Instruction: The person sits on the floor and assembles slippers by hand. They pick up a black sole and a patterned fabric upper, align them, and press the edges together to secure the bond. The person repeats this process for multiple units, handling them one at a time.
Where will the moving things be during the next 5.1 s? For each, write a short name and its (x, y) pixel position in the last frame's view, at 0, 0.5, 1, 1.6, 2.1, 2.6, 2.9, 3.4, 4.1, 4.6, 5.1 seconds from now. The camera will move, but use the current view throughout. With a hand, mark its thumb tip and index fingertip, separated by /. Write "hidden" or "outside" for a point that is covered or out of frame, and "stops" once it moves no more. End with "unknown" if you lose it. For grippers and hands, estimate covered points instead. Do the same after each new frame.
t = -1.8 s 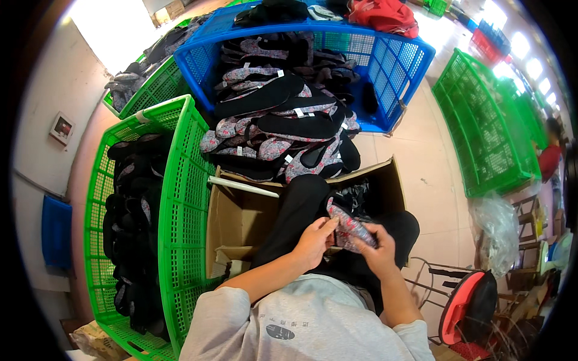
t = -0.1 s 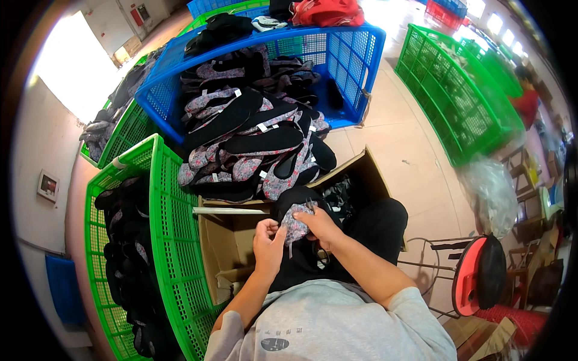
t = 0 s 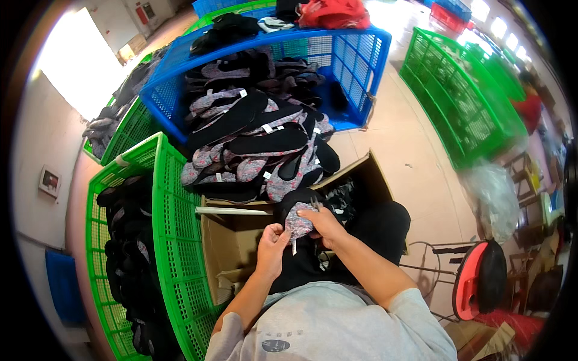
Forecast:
black slipper with floral lining: (299, 222) (308, 222) (309, 222) (299, 220) (301, 219) (303, 217) (301, 217) (294, 221) (294, 228) (299, 228) (291, 239)
small black thread snips: (315, 205) (329, 210) (328, 213) (321, 218) (320, 218) (327, 216) (322, 219) (312, 223) (311, 227) (337, 227) (332, 244)
left hand: (288, 232)/(283, 227) (297, 234)/(291, 229) (297, 239)/(290, 237) (282, 225)/(282, 222) (304, 232)/(299, 219) (302, 230)/(297, 218) (294, 220)/(289, 210) (274, 205)/(272, 202) (276, 205)/(275, 205) (265, 210)/(264, 201) (257, 215)/(261, 189)
right hand: (299, 211)/(300, 211) (312, 211)/(313, 209) (309, 213)/(313, 211) (311, 217)/(310, 219) (312, 221)/(308, 220) (318, 224)/(322, 214) (320, 229)/(319, 218) (313, 230)/(312, 223) (314, 233)/(314, 224) (327, 237)/(325, 229) (325, 258)/(320, 247)

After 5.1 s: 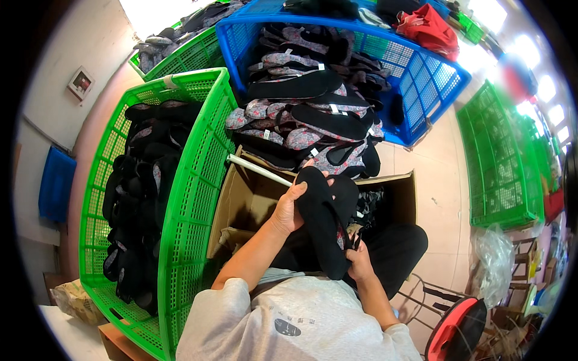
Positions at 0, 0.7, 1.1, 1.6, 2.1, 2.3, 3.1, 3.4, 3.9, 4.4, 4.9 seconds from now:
black slipper with floral lining: (322, 222) (318, 225) (314, 219) (328, 231) (332, 236) (334, 239) (335, 243) stops
small black thread snips: (355, 242) (350, 245) (353, 246) (357, 231) (350, 228) (352, 229) (359, 234) stops
left hand: (306, 185)/(313, 162) (313, 184)/(305, 166) (302, 178)/(294, 161) (328, 193)/(323, 172) (328, 196)/(325, 180) (330, 197)/(330, 184) (339, 205)/(340, 191) (342, 206)/(341, 191) (345, 206)/(339, 192) (347, 207)/(343, 195) (348, 208)/(344, 193)
right hand: (343, 253)/(343, 240) (340, 253)/(336, 239) (343, 253)/(343, 246) (346, 237)/(351, 225) (340, 231)/(345, 226) (340, 228)/(346, 226) (344, 235)/(351, 235) stops

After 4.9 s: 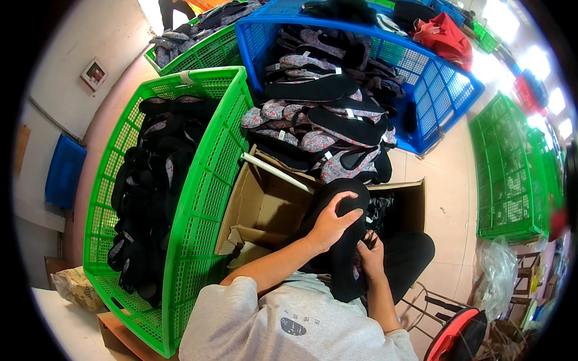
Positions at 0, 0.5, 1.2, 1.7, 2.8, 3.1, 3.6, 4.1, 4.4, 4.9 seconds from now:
black slipper with floral lining: (345, 249) (354, 239) (349, 213) (358, 216) (327, 213) (328, 215) (329, 220) (330, 218) (356, 225) (366, 232)
small black thread snips: (370, 242) (383, 236) (356, 231) (366, 227) (385, 230) (385, 231) (385, 232) (386, 233) (391, 232) (396, 229)
left hand: (359, 212)/(356, 197) (352, 203)/(347, 182) (355, 213)/(355, 218) (360, 185)/(373, 186) (357, 229)/(360, 223) (360, 230)/(363, 224) (368, 231)/(371, 225) (365, 231)/(368, 226) (357, 206)/(370, 206) (353, 212)/(373, 217)
right hand: (354, 241)/(362, 244) (368, 230)/(375, 235) (345, 225)/(349, 228) (355, 220)/(360, 226) (380, 224)/(373, 219) (379, 225)/(372, 221) (379, 226)/(374, 220) (381, 227)/(377, 219) (385, 229)/(383, 212) (395, 238)/(378, 202)

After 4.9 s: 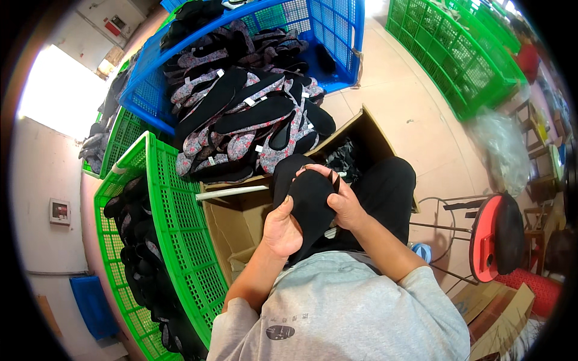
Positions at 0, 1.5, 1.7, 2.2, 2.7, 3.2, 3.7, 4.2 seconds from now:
black slipper with floral lining: (310, 204) (305, 220) (299, 206) (288, 172) (286, 184) (281, 190) (292, 182) (305, 176)
small black thread snips: (335, 183) (310, 197) (327, 187) (324, 230) (329, 231) (327, 231) hidden hidden
left hand: (286, 194)/(312, 184) (289, 201)/(306, 194) (273, 186)/(293, 179) (275, 184)/(285, 172) (312, 209)/(312, 207) (295, 207)/(296, 194) (322, 223)/(317, 214) (332, 215)/(327, 209)
right hand: (333, 196)/(306, 168) (296, 214)/(294, 194) (310, 201)/(301, 173) (314, 190)/(302, 202) (318, 179)/(306, 208) (311, 184)/(298, 203) (324, 186)/(311, 205) (337, 185)/(317, 196)

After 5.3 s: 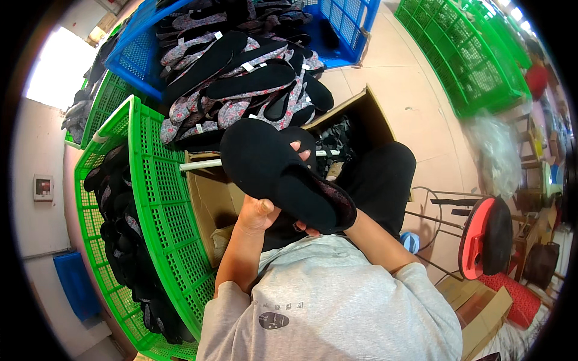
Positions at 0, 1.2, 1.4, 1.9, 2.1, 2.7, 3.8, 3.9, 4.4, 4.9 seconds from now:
black slipper with floral lining: (284, 177) (286, 181) (262, 168) (287, 182) (286, 183) (274, 168) (178, 162) (122, 196) (96, 230) hidden
small black thread snips: hidden (320, 183) (318, 187) (320, 180) (323, 179) (341, 172) (367, 166) (366, 166) (363, 168) (361, 166)
left hand: (268, 201)/(281, 141) (301, 207)/(254, 152) (271, 184)/(246, 153) (282, 170)/(273, 153) (279, 165)/(268, 153) (224, 161)/(232, 152) (164, 200)/(169, 198) (133, 235)/(137, 233) (132, 246)/(128, 248) (177, 179)/(167, 176)
right hand: (319, 176)/(290, 193) (311, 193)/(310, 194) (313, 199)/(314, 200) (305, 189)/(304, 188) (312, 180)/(308, 184) (326, 185)/(324, 166) (365, 154)/(356, 150) (362, 155)/(355, 151) (356, 157)/(350, 153) (355, 167)/(349, 159)

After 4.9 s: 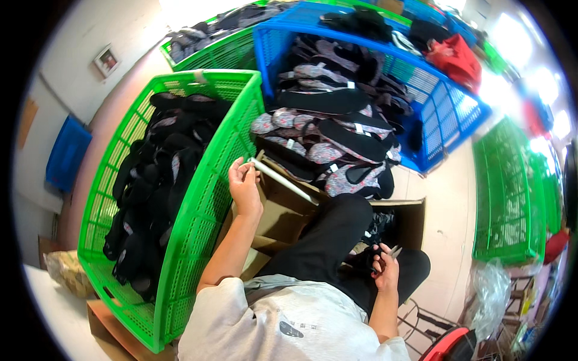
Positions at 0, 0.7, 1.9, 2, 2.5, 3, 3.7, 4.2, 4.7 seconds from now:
black slipper with floral lining: (352, 141) (350, 140) (338, 243) (338, 243) (338, 243) (336, 243) (334, 242) (340, 242) (336, 241)
small black thread snips: (388, 255) (384, 253) (369, 267) (369, 267) (368, 267) (368, 266) (373, 265) (381, 256) (364, 250)
left hand: (252, 168)/(244, 159) (347, 143)/(345, 149) (329, 253)/(333, 247) (345, 251)/(351, 244) (359, 243)/(357, 242) (356, 233)/(356, 232) (353, 242)/(355, 241) (358, 240)/(359, 239) unknown
right hand: (384, 253)/(382, 245) (374, 254)/(372, 244) (354, 269)/(354, 261) (353, 269)/(353, 261) (352, 270)/(353, 259) (353, 268)/(354, 259) (358, 268)/(361, 255) (381, 258)/(381, 248) (365, 255)/(366, 253)

